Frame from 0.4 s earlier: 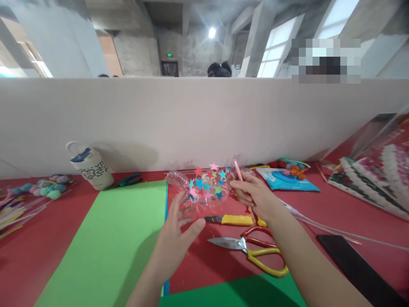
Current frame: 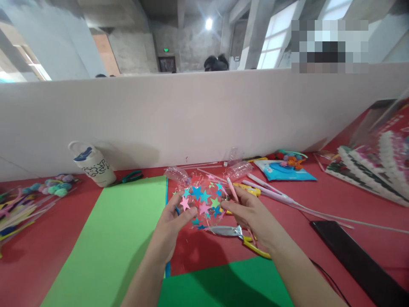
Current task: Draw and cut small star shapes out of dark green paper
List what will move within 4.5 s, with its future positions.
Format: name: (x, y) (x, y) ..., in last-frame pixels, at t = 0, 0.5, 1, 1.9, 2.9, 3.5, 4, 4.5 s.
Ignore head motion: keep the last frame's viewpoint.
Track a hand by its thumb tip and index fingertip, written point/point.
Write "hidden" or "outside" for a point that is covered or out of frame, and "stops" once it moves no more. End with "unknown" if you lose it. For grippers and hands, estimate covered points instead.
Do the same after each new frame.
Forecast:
pink pencil: (233, 191) (241, 200) (229, 204) (243, 195) (250, 184) (228, 197) (236, 159) (212, 162)
clear plastic ornament covered in colorful stars: (203, 203) (207, 208) (207, 209) (209, 209) (206, 210) (211, 211) (217, 166) (198, 167)
left hand: (195, 205)/(188, 191) (200, 203)/(195, 200) (203, 204)/(197, 202) (201, 204)/(196, 202) (199, 205)/(195, 202) (205, 208)/(201, 203) (203, 203)/(201, 198) (193, 199)/(193, 197)
right hand: (218, 200)/(224, 200) (226, 204)/(227, 205) (220, 213)/(225, 219) (229, 206)/(226, 205) (236, 193)/(237, 193) (220, 204)/(219, 196) (224, 162)/(225, 161) (207, 162)/(209, 160)

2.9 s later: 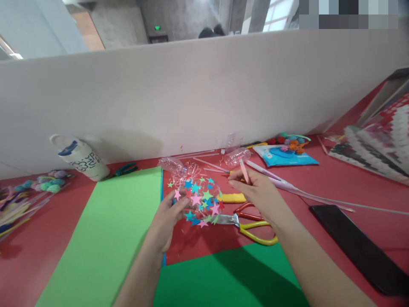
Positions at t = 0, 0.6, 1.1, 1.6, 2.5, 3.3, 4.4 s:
dark green paper sheet: (227, 281) (227, 281) (227, 281) (227, 281) (227, 281) (245, 287) (289, 251)
pink pencil: (245, 172) (221, 186) (232, 145) (207, 151) (251, 225) (253, 279) outside
clear plastic ornament covered in colorful stars: (197, 202) (202, 203) (212, 154) (193, 156) (199, 156) stops
scissors with yellow and red handles: (236, 220) (236, 220) (236, 220) (236, 220) (238, 220) (230, 205) (230, 205)
left hand: (190, 196)/(186, 193) (196, 199)/(194, 194) (193, 195)/(193, 189) (182, 191)/(184, 188) outside/(244, 286) (208, 276)/(209, 247) (190, 227)/(189, 209)
right hand: (230, 182)/(231, 182) (213, 195)/(213, 186) (219, 150)/(221, 148) (201, 150)/(204, 148) (239, 228)/(236, 216) (251, 302)/(240, 279) (323, 264)/(341, 259)

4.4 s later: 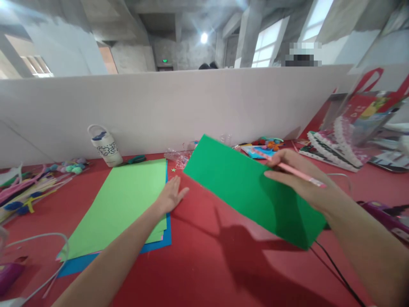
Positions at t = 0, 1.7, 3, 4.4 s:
dark green paper sheet: (252, 188) (264, 248) (242, 209) (242, 209)
pink pencil: (291, 170) (266, 197) (234, 209) (228, 219)
left hand: (190, 190)/(189, 181) (198, 202)/(204, 207) (217, 255)/(214, 246) (179, 169)/(177, 165)
right hand: (262, 175)/(269, 171) (254, 190)/(258, 190) (213, 207)/(212, 209) (206, 213)/(205, 215)

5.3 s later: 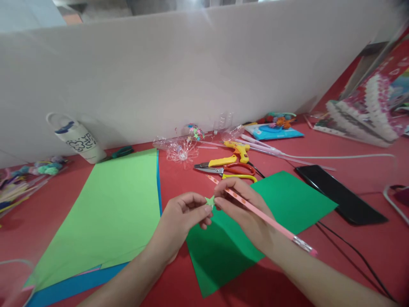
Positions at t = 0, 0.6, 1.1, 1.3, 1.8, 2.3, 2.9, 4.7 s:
pink pencil: (261, 215) (249, 236) (257, 223) (259, 217) (256, 221) (265, 217) (258, 206) hidden
small pale green star: (210, 202) (209, 205) (209, 208) (208, 210) (206, 208) (203, 205) (200, 203) (201, 232)
small peeled star sticker layer: hidden hidden hidden hidden (210, 207) (217, 199) (219, 200) hidden
left hand: (215, 208)/(210, 210) (208, 209)/(213, 219) (211, 213)/(212, 222) (208, 212)/(208, 218) (203, 210)/(202, 216) (204, 203)/(202, 209) (202, 201)/(200, 209) (206, 228)/(201, 234)
right hand: (218, 200)/(219, 197) (216, 206)/(213, 207) (218, 207)/(217, 202) (215, 205)/(218, 199) (215, 203)/(218, 198) (223, 195)/(226, 189) (222, 195)/(223, 190) unknown

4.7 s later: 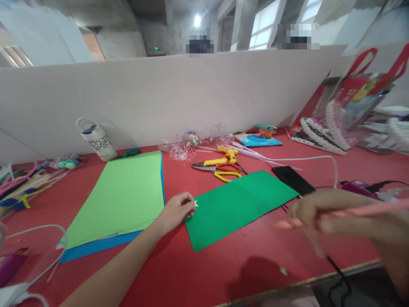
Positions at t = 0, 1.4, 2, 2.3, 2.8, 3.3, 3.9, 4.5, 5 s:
dark green paper sheet: (238, 206) (238, 206) (238, 206) (239, 204) (246, 203) (248, 205) (253, 208) (255, 211) (255, 211)
pink pencil: (348, 214) (215, 205) (203, 214) (204, 213) (212, 208) (210, 213) (209, 213) (205, 209) (207, 207)
small pale green star: (196, 205) (197, 204) (188, 208) (189, 206) (192, 202) (192, 205) (190, 200) (189, 199) (190, 203)
left hand: (199, 202)/(195, 208) (187, 207)/(190, 209) (188, 233)/(193, 218) (196, 231)/(192, 213) (192, 224)/(192, 205) (200, 239)/(194, 210) (198, 227)/(199, 214) (202, 234)/(199, 217) (205, 227)/(202, 214)
right hand: (293, 200)/(291, 231) (199, 202)/(198, 198) (192, 205)/(188, 205) (194, 205)/(188, 203) (203, 206)/(196, 198) (202, 207)/(192, 205) (203, 206)/(191, 203) (202, 207)/(188, 204) (200, 204)/(191, 202)

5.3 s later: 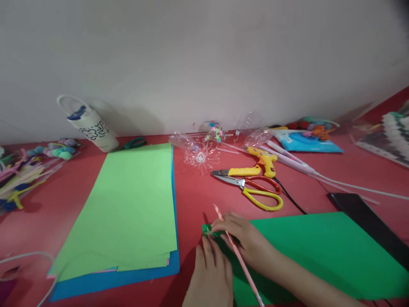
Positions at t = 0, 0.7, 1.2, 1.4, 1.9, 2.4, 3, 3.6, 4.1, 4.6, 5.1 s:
pink pencil: (238, 255) (229, 254) (230, 257) (234, 257) (236, 258) (263, 217) (257, 214) (259, 228) (250, 207) (251, 231) (255, 227)
left hand: (230, 273)/(224, 246) (224, 276)/(221, 248) (224, 275)/(221, 247) (225, 275)/(222, 245) (231, 278)/(226, 243) (237, 285)/(224, 243) (203, 239)/(214, 248) (220, 265)/(220, 243) (219, 261)/(219, 243) (217, 258)/(220, 241) (217, 258)/(219, 242)
right hand: (221, 233)/(211, 235) (215, 234)/(208, 236) (215, 234)/(207, 238) (215, 234)/(207, 236) (216, 234)/(206, 236) (223, 220)/(220, 224) (221, 214)/(221, 217) (221, 225)/(221, 232) (222, 212)/(224, 219) (231, 206)/(231, 205) (237, 206)/(232, 213)

